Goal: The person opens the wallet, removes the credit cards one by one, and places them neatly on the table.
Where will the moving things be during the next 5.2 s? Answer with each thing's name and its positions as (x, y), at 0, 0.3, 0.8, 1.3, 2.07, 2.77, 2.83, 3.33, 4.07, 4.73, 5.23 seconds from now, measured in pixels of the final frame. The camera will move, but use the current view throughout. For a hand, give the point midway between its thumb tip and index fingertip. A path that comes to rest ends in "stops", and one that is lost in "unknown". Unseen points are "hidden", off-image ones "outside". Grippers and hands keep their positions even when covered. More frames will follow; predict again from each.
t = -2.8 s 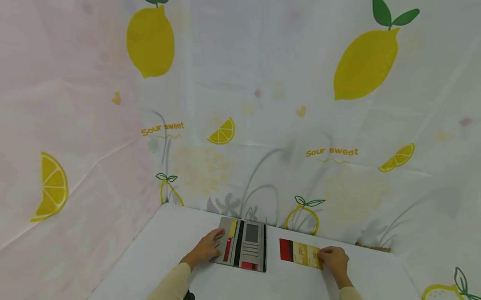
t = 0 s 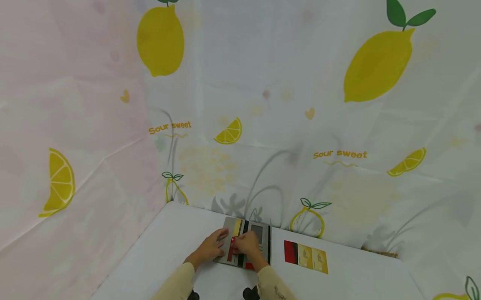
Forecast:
red VIP card: (232, 249) (232, 249) (234, 248) (234, 249) (249, 241) (298, 238) (303, 240) (330, 253) (336, 266) stops
right hand: (229, 245) (230, 244) (233, 244) (235, 246) (251, 237) (301, 236) (306, 238) (334, 251) (341, 264) (336, 264) (312, 240)

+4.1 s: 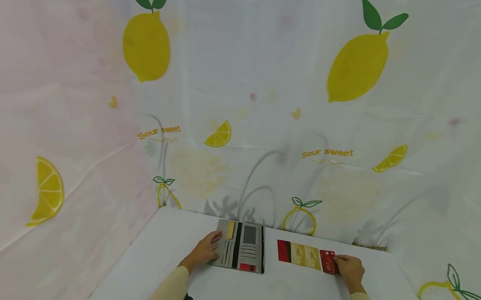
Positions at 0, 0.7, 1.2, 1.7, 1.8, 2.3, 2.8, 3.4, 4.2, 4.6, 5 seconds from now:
right hand: (333, 260) (328, 261) (304, 238) (258, 225) (252, 226) (235, 230) stops

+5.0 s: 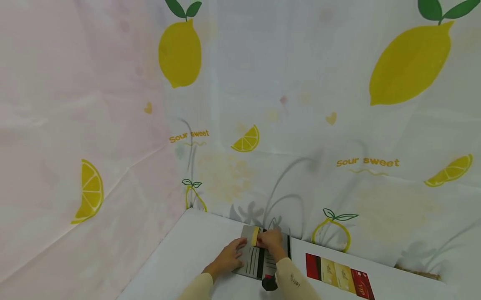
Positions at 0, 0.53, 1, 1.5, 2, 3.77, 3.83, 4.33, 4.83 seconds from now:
black card: (260, 236) (262, 238) (263, 237) (275, 228) (309, 235) (381, 289) stops
right hand: (256, 239) (258, 239) (263, 238) (278, 231) (312, 238) (386, 292) (386, 293) unknown

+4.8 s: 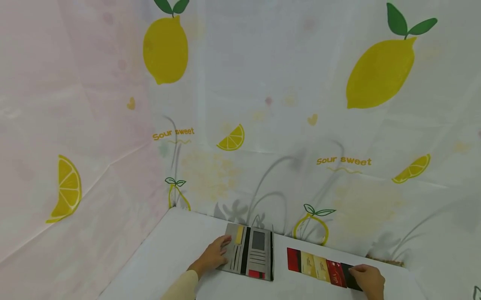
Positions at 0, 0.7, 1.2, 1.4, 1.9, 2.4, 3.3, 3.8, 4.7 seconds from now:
gold card with black stripe: (240, 235) (240, 235) (240, 235) (240, 235) (239, 235) (240, 234) (239, 234) (242, 233) (258, 229)
right hand: (348, 272) (282, 237) (245, 235) (239, 236) (238, 238) (236, 237) (236, 238) (241, 238) (259, 233)

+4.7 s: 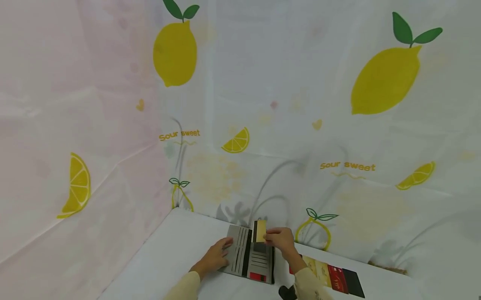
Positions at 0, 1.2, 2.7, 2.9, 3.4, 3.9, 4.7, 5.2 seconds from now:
gold card with black stripe: (260, 231) (301, 270) (298, 288) stops
right hand: (261, 235) (301, 276) (294, 295) (283, 294) (253, 291) (242, 291) (254, 287) (251, 277)

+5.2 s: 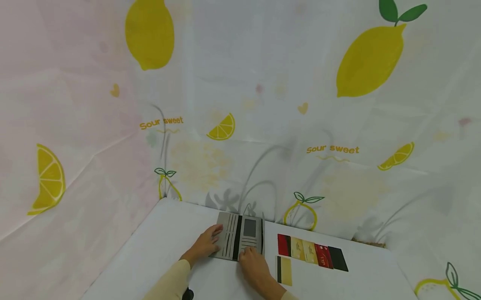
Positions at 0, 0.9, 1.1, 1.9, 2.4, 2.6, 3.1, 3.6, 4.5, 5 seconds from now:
red and white card: (247, 258) hidden hidden (247, 262) (247, 264) (247, 263) (247, 251) (247, 247) (273, 242) (296, 255)
right hand: (241, 262) (239, 262) (238, 266) (244, 273) (244, 270) (243, 269) (243, 253) (246, 247) (277, 240) (299, 252)

